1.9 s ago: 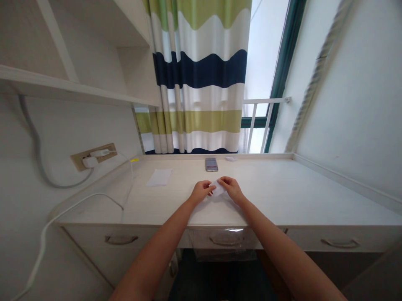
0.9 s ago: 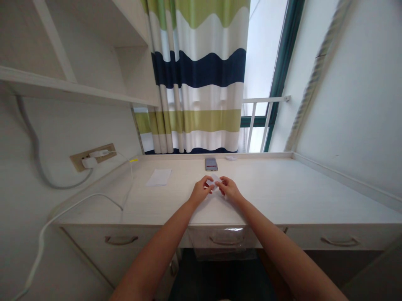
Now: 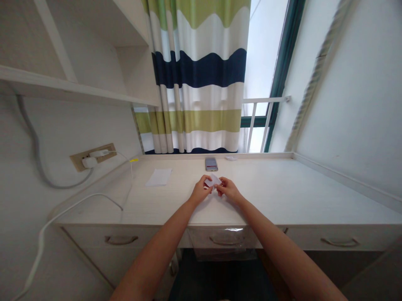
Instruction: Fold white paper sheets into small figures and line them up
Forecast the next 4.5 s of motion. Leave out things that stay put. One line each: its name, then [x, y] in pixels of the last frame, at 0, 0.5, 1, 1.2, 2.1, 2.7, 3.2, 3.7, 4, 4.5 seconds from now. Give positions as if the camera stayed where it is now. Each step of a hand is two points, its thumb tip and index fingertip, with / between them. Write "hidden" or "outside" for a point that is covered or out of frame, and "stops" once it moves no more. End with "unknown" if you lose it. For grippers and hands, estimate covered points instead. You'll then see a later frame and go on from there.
folded white paper boat: [214, 181] [214, 179] [212, 186] [213, 190] [214, 190] [217, 187] [217, 184] [214, 182] stops
left hand: [214, 187]/[212, 181] [212, 184]/[208, 176] [208, 179]/[209, 181] [214, 184]/[209, 183] [215, 185]/[212, 182] [216, 185]/[213, 186] [215, 185]/[212, 179] [211, 183]/[210, 179] stops
right hand: [214, 185]/[216, 185] [216, 183]/[216, 183] [218, 182]/[216, 183] [214, 186]/[215, 183] [215, 185]/[216, 182] [218, 181]/[219, 182] [219, 179]/[220, 180] [218, 183]/[220, 179] stops

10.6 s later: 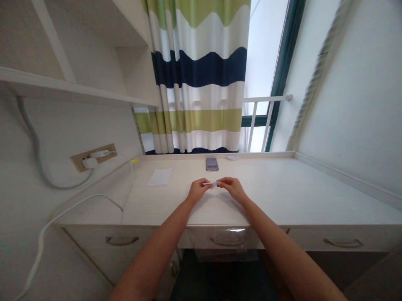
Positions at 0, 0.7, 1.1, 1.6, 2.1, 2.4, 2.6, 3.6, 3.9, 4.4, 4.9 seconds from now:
left hand: [213, 186]/[212, 187] [215, 186]/[215, 186] [217, 188]/[216, 185] [218, 189]/[214, 185] [214, 185]/[213, 182] [212, 184]/[212, 182] [213, 185]/[212, 183] [217, 190]/[216, 190] [218, 191]/[217, 192] [218, 192]/[216, 195] [215, 184]/[215, 191]

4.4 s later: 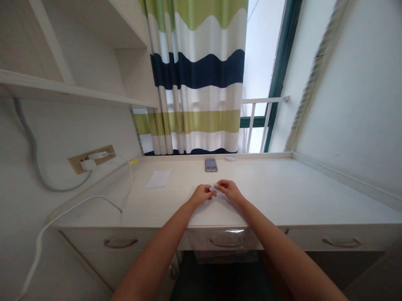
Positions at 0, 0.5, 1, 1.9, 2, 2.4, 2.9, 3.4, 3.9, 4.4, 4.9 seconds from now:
left hand: [217, 193]/[216, 196] [215, 185]/[215, 192] [212, 183]/[212, 186] [215, 187]/[212, 182] [215, 189]/[212, 184] stops
right hand: [215, 186]/[215, 188] [215, 185]/[214, 185] [215, 186]/[218, 187] [220, 180]/[225, 182] [220, 180]/[225, 182] [221, 180]/[226, 181] [221, 179]/[224, 180] [215, 188]/[215, 186] [215, 190]/[215, 189] [215, 188]/[217, 182] [215, 188]/[216, 184]

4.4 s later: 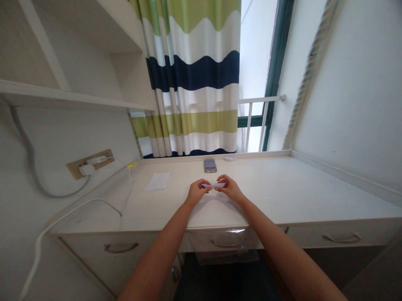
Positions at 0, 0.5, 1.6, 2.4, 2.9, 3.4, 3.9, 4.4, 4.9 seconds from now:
left hand: [213, 188]/[210, 185] [213, 189]/[211, 187] [209, 181]/[210, 185] [206, 180]/[205, 179] [212, 185]/[211, 177] [213, 187]/[213, 182] [211, 184]/[213, 181] [213, 187]/[216, 181] [214, 192]/[216, 182]
right hand: [214, 188]/[216, 182] [214, 188]/[215, 185] [217, 183]/[217, 182] [218, 184]/[218, 184] [214, 189]/[216, 189] stops

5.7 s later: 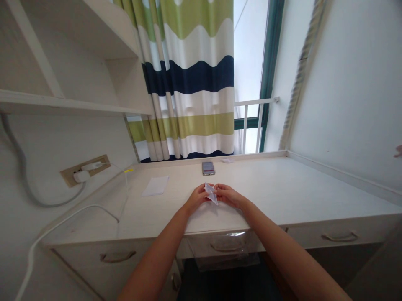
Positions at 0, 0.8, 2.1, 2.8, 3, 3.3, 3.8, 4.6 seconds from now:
folded white paper boat: [211, 193] [212, 192] [221, 176] [231, 163] stops
left hand: [211, 195]/[213, 186] [211, 195]/[214, 187] [218, 173]/[217, 175] [227, 160]/[227, 161] stops
right hand: [215, 192]/[215, 191] [215, 191]/[215, 190] [228, 176]/[229, 176] [237, 161]/[237, 159] [236, 162]/[236, 161] [237, 162]/[237, 161] [240, 157]/[240, 158] [191, 168]/[189, 169]

